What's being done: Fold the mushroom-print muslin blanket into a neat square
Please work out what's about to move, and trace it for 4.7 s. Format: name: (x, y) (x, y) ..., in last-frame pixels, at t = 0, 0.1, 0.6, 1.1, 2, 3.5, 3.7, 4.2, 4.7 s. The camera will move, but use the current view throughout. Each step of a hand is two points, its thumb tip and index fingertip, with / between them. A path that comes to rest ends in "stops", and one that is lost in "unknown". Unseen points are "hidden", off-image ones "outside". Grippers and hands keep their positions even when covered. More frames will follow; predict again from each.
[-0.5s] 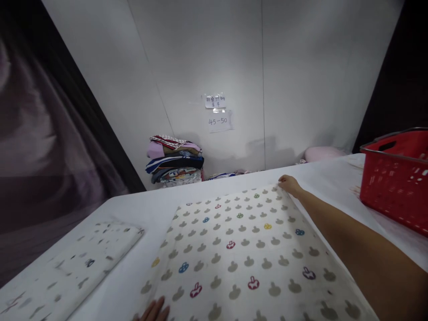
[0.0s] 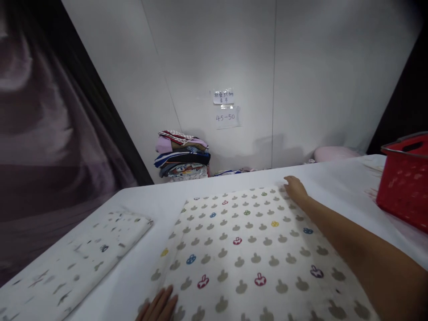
mushroom-print muslin blanket: (246, 245) (247, 245) (245, 248) (248, 260) (239, 293) (241, 285) stops
right hand: (284, 186)/(281, 179) (278, 189)/(276, 182) (275, 198)/(275, 192) (303, 268)/(291, 242) outside outside outside outside outside

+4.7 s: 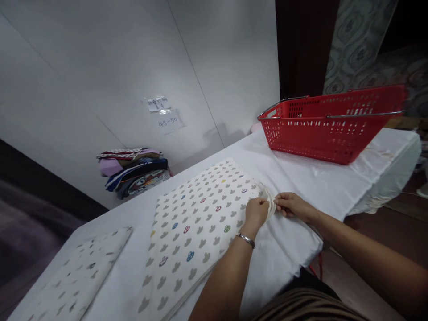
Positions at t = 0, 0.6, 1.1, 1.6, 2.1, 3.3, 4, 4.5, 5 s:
left hand: (268, 203)/(272, 207) (268, 205)/(271, 206) (271, 205)/(274, 208) (270, 204)/(274, 206) (270, 202)/(274, 206) (225, 253)/(222, 238) (215, 271)/(218, 263) (195, 286)/(204, 271) (175, 317)/(181, 292)
right hand: (273, 201)/(277, 207) (272, 202)/(277, 206) (273, 200)/(276, 205) (272, 202)/(275, 207) (274, 202)/(276, 204) (282, 205)/(287, 208) (262, 232)/(257, 233) (266, 229)/(256, 227) (266, 234)/(252, 231)

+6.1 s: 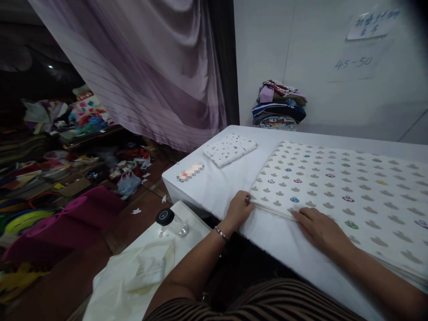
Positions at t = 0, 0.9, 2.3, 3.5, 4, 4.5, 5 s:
mushroom-print muslin blanket: (338, 185) (337, 184) (338, 183) (333, 183) (330, 184) (329, 187) (329, 189)
left hand: (250, 204)/(252, 199) (245, 203)/(248, 200) (270, 175)/(266, 167) (295, 147)/(287, 142) unknown
right hand: (300, 220)/(291, 214) (293, 219)/(292, 226) unknown

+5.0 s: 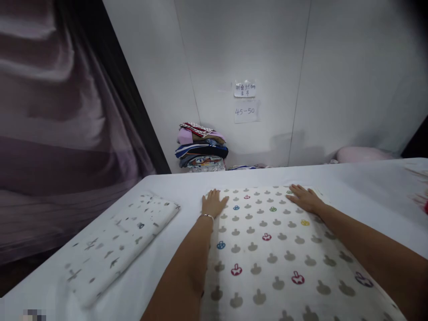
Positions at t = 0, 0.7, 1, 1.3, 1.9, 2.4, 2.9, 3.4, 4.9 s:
mushroom-print muslin blanket: (276, 243) (273, 244) (273, 255) (281, 277) (281, 281) (270, 263) (274, 268) (274, 267) (283, 281)
left hand: (227, 197)/(219, 191) (224, 233)/(220, 217) (216, 271)/(217, 247) outside outside outside outside outside outside
right hand: (288, 196)/(288, 188) (336, 239)/(330, 221) (401, 288)/(378, 255) outside outside outside outside outside outside

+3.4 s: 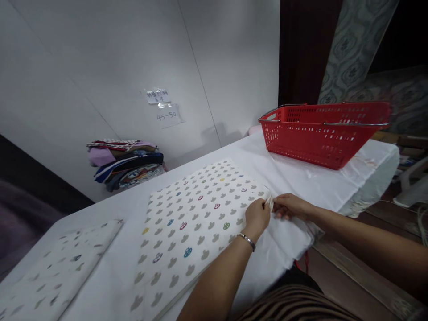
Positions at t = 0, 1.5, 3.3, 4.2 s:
left hand: (267, 204)/(269, 207) (274, 207)/(272, 210) (270, 206)/(269, 206) (237, 238)/(244, 230)
right hand: (271, 201)/(271, 207) (273, 204)/(275, 207) (274, 205)/(265, 202) (280, 211)/(273, 211)

